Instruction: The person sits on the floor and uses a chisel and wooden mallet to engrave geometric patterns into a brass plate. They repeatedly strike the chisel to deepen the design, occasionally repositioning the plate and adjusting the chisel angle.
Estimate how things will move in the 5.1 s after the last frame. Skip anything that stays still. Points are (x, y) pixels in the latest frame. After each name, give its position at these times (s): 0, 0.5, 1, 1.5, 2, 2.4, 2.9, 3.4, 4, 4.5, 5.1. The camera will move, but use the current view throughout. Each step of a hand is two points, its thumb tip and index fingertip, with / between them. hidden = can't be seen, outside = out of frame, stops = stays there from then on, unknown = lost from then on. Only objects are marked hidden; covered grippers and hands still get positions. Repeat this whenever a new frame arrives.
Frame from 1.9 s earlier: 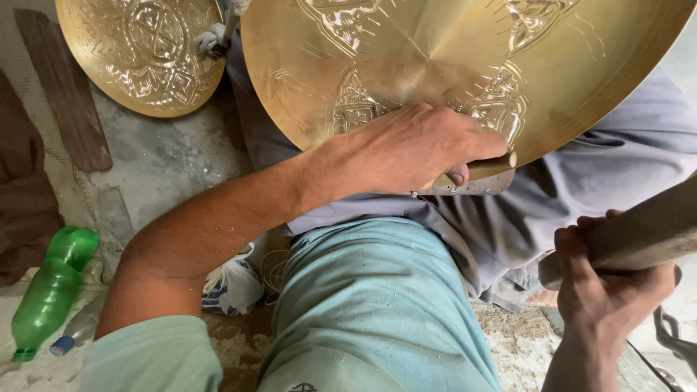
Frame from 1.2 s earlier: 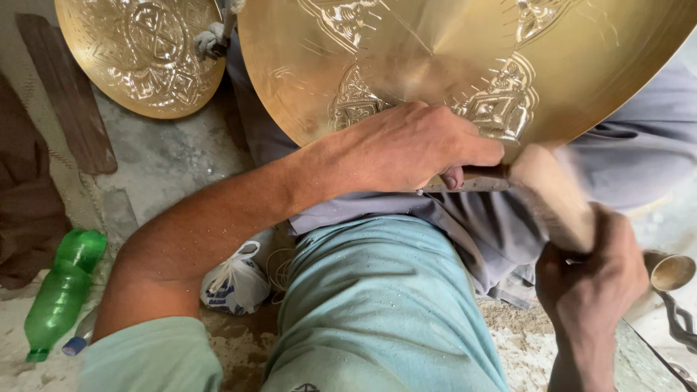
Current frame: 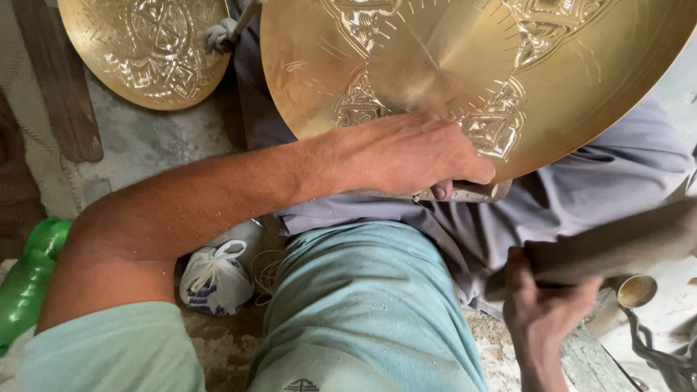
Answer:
small chisel: (477, 188) (467, 191) (461, 195) (453, 199) (457, 176) (271, 168) (428, 133) (507, 140) (497, 131) (493, 147) (492, 148)
wooden mallet bar: (604, 250) (590, 255) (546, 246) (513, 237) (572, 245) (607, 201) (609, 206) outside (656, 139) (616, 157) outside
left hand: (454, 176)/(458, 178) (436, 177)/(446, 180) (431, 181)/(441, 183) (436, 186)/(434, 188) (427, 169)/(453, 171) (298, 169)/(281, 153) (446, 160)/(441, 126) (493, 159)/(525, 130) (474, 142)/(507, 127) (488, 157)/(506, 140) (499, 163)/(498, 148)
right hand: (516, 254)/(555, 238) (509, 257)/(547, 241) (496, 260)/(535, 248) (488, 263)/(515, 250) (510, 256)/(542, 248) (554, 215)/(576, 210) (559, 217)/(580, 213) (623, 240)/(696, 225) (628, 218)/outside (608, 218)/(691, 180) (679, 215)/outside

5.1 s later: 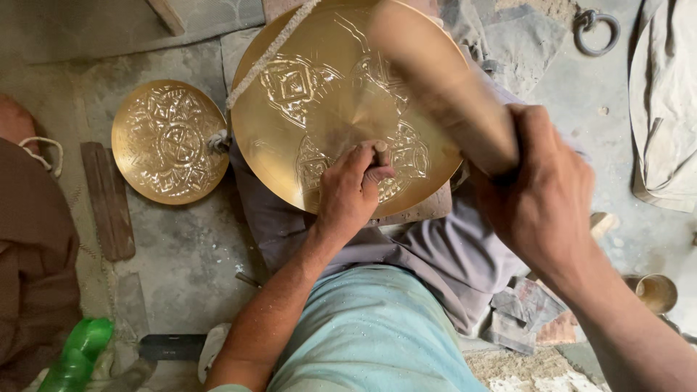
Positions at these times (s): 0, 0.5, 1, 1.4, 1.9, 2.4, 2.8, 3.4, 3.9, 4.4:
small chisel: (380, 154) (381, 161) (389, 163) (397, 174) (409, 184) (407, 184) (380, 180) (382, 182) (391, 179) (392, 176)
wooden mallet bar: (455, 100) (483, 108) (482, 123) (477, 179) (475, 197) (490, 179) (452, 172) (459, 173) (465, 182) (469, 180)
left hand: (390, 163)/(383, 152) (392, 171)/(383, 161) (400, 177)/(390, 161) (398, 184)/(399, 169) (404, 196)/(418, 175) (395, 193)/(413, 178) (392, 187)/(383, 176) (389, 191)/(385, 177) (382, 187)/(391, 172) (380, 187)/(389, 175)
right hand: (478, 158)/(500, 120) (477, 156)/(511, 120) (501, 170)/(510, 146) (483, 197)/(510, 163) (500, 231)/(516, 199) (494, 221)/(517, 201) (493, 183)/(510, 150) (511, 188)/(504, 152) (517, 207)/(510, 173) (502, 216)/(532, 189)

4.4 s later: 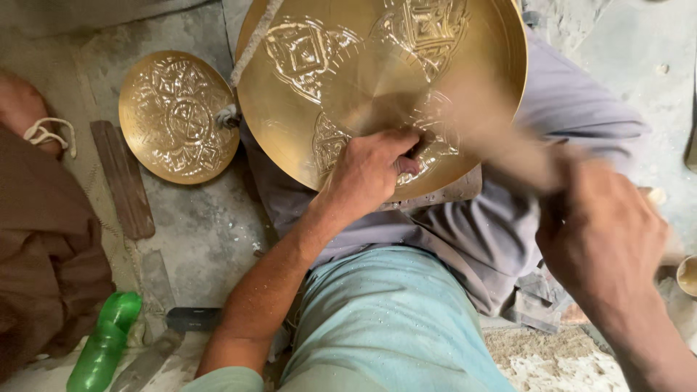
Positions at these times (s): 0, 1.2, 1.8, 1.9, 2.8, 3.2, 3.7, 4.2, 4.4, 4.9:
small chisel: (419, 145) (405, 149) (386, 145) (383, 146) (309, 153) (319, 175) (317, 155) (323, 150) (328, 147) (330, 148)
wooden mallet bar: (512, 147) (499, 152) (480, 126) (473, 108) (455, 98) (330, 123) (350, 99) (369, 98) (374, 95) (374, 104)
left hand: (406, 157)/(417, 143) (398, 159)/(404, 147) (397, 163)/(384, 149) (395, 161)/(380, 149) (329, 146)/(313, 145) (331, 150)/(318, 146) (336, 143)/(321, 139) (346, 140)/(325, 136) (349, 141)/(328, 139) (352, 146)/(329, 135)
right hand: (550, 189)/(592, 157) (549, 183)/(563, 150) (534, 163)/(546, 110) (521, 159)/(541, 111) (528, 112)/(527, 70) (365, 95)/(310, 58) (412, 88)/(344, 55) (432, 85)/(384, 54) (444, 80)/(387, 50) (434, 79)/(380, 48)

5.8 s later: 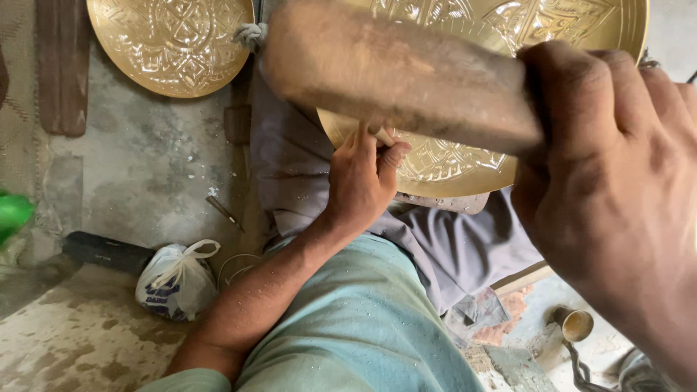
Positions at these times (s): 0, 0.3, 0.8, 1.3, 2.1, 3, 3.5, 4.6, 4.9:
large engraved brass plate: (468, 65) (468, 65) (468, 65) (468, 65) (468, 65) (468, 65) (468, 65) (478, 74) (490, 75)
small chisel: (383, 137) (393, 133) (399, 143) hidden hidden (408, 142) (414, 143) (356, 8) outside
wooden mallet bar: (446, 87) (496, 91) (509, 123) (497, 121) (484, 126) (492, 70) (500, 77) (557, 252) (572, 275)
left hand: (405, 144)/(391, 136) (415, 145)/(397, 133) (419, 146)/(404, 128) (416, 147)/(392, 129) (420, 153)/(404, 143) (430, 157)/(411, 136) (436, 162)/(418, 136) (373, 27)/outside outside
right hand: (539, 134)/(530, 84) (583, 143)/(585, 88) (592, 145)/(568, 94) (561, 128)/(550, 86) (569, 130)/(540, 76) (569, 133)/(555, 81) (588, 138)/(573, 109) (531, 238)/(537, 244) (551, 261)/(545, 262)

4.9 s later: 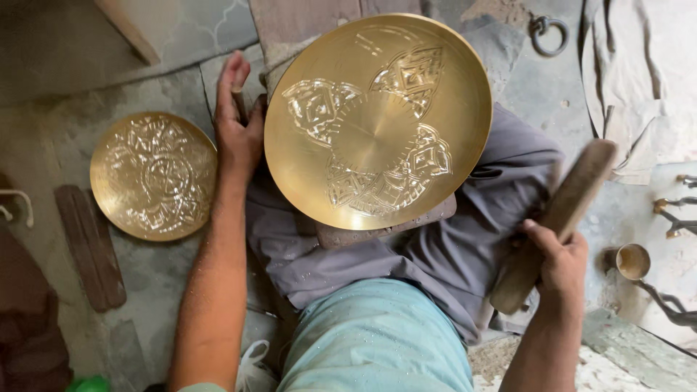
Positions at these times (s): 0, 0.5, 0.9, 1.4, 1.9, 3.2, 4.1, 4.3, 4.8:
large engraved brass plate: (378, 124) (378, 134) (378, 134) (384, 132) (386, 122) (392, 119) stops
small chisel: (240, 107) (188, 53) outside outside hidden (226, 199) (258, 151) (257, 153) (380, 29)
wooden mallet bar: (555, 224) hidden hidden hidden hidden hidden hidden hidden (646, 183)
knotted white rope: hidden (268, 43) (343, 4) outside outside (381, 142) (385, 118) stops
left hand: (271, 93)/(246, 48) (212, 36)/(207, 57) (319, 19)/outside outside outside (240, 175)/(230, 175) (278, 149)/(265, 147) (284, 151)/(259, 139) (410, 39)/(387, 13)
right hand: (531, 222)/(529, 224) (523, 243)/(543, 230) (481, 215)/(490, 210) (452, 37)/(443, 15) outside (482, 56)/(475, 21) (475, 199)/(470, 204) (477, 199)/(471, 208) (607, 196)/(641, 173)

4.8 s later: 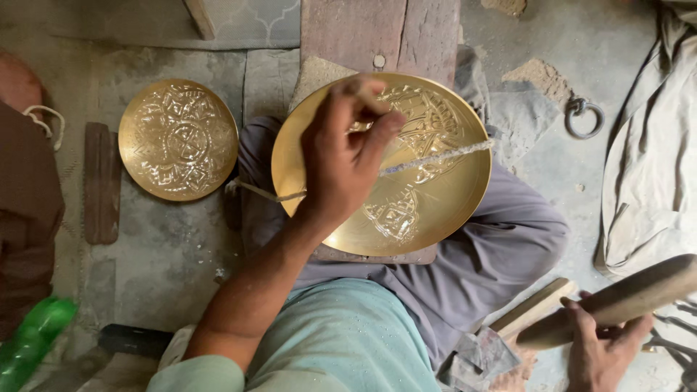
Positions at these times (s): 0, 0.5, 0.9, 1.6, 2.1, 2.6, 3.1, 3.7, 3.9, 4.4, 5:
large engraved brass plate: (383, 166) (383, 166) (381, 172) (386, 149) (372, 149) stops
small chisel: (372, 103) (219, 37) (284, 95) (277, 109) (256, 104) (339, 38) (351, 49) hidden hidden hidden (384, 44)
wooden mallet bar: (610, 303) (563, 210) (471, 91) (568, 100) (516, 156) (550, 137) (536, 6) (485, 50) (493, 41) (504, 42) (512, 24)
beige stone slab: (320, 78) (320, 78) (329, 82) (345, 5) stops
left hand: (398, 119)/(382, 92) (241, 46)/(240, 41) (297, 120)/(292, 73) (306, 113)/(288, 97) (262, 113)/(255, 100) (365, 52)/(349, 41) (375, 51)/(364, 52) (372, 64)/(360, 51) (379, 64)/(368, 55) (383, 55)/(373, 44) (398, 55)/(385, 38)
right hand: (570, 303)/(610, 291) (517, 221)/(524, 211) (471, 117)/(464, 98) (523, 133)/(534, 115) (472, 180)/(493, 166) (504, 168)/(528, 160) (558, 85)/(588, 63) (570, 39)/(593, 15) (576, 42)/(597, 19) (582, 62)/(595, 42) (584, 76)/(586, 59)

